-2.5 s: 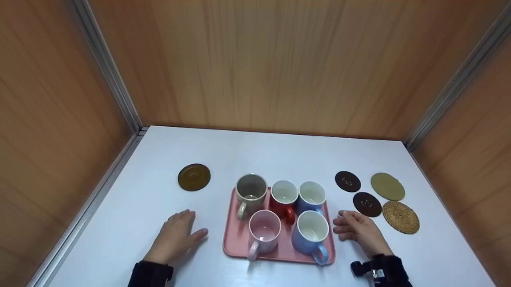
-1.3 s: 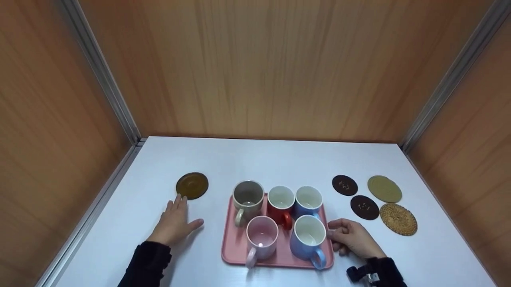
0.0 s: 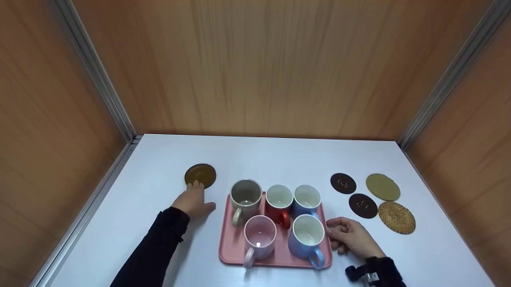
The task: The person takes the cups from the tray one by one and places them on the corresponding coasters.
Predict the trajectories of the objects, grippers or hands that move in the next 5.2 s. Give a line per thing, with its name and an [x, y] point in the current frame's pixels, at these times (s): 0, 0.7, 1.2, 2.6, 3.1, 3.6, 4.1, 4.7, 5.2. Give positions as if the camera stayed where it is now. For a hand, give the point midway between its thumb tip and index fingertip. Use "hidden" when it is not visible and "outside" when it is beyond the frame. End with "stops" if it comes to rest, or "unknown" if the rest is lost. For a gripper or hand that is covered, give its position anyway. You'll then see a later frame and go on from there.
brown glossy round coaster: [200, 175] [206, 173] [209, 173] [227, 161] stops
left hand: [204, 194] [208, 192] [211, 191] [232, 174] [223, 190] [222, 227] [222, 234] stops
right hand: [323, 228] [322, 229] [324, 247] [326, 246] [326, 246] [329, 240] [331, 236] stops

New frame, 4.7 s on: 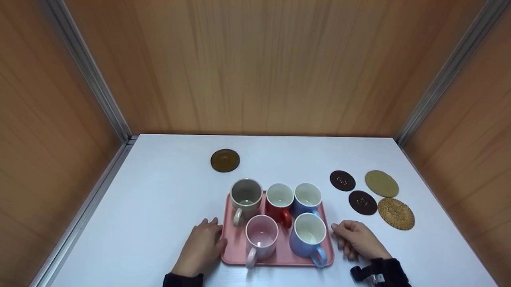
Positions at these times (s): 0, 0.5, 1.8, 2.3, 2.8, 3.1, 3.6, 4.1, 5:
right hand: [331, 232] [331, 231] [331, 231] [331, 230] [331, 229] [331, 229] [330, 228] [326, 221] [326, 194]

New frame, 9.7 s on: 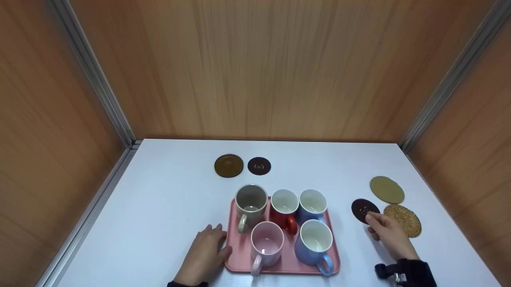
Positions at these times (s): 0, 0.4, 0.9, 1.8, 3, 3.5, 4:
small dark brown coaster: [366, 211] [365, 211] [365, 211] [364, 211] [332, 184] [300, 170] [288, 167]
right hand: [364, 215] [363, 215] [361, 215] [353, 219] [330, 200] [305, 182] [292, 180]

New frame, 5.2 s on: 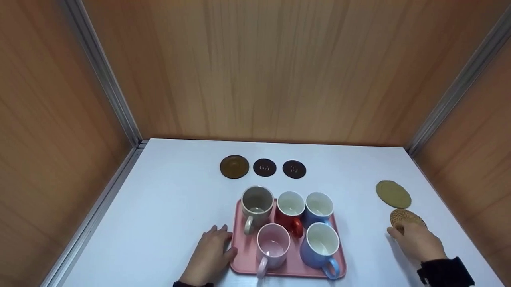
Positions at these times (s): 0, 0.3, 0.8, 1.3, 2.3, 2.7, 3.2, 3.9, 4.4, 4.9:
woven straw coaster: [407, 221] [407, 221] [409, 225] [409, 225] [409, 225] [409, 225] [405, 224] [392, 220] [392, 221] [362, 207]
right hand: [387, 227] [386, 231] [386, 240] [386, 238] [384, 237] [385, 237] [381, 238] [370, 236] [370, 237] [346, 228]

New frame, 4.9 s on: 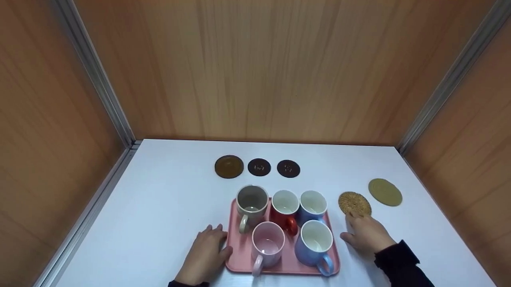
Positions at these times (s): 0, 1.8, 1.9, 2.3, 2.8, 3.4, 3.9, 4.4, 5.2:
woven straw coaster: [354, 205] [317, 172] stops
olive green coaster: [386, 192] [386, 192] [386, 192] [386, 192] [385, 190] [376, 189] [368, 185] [352, 178] [347, 176]

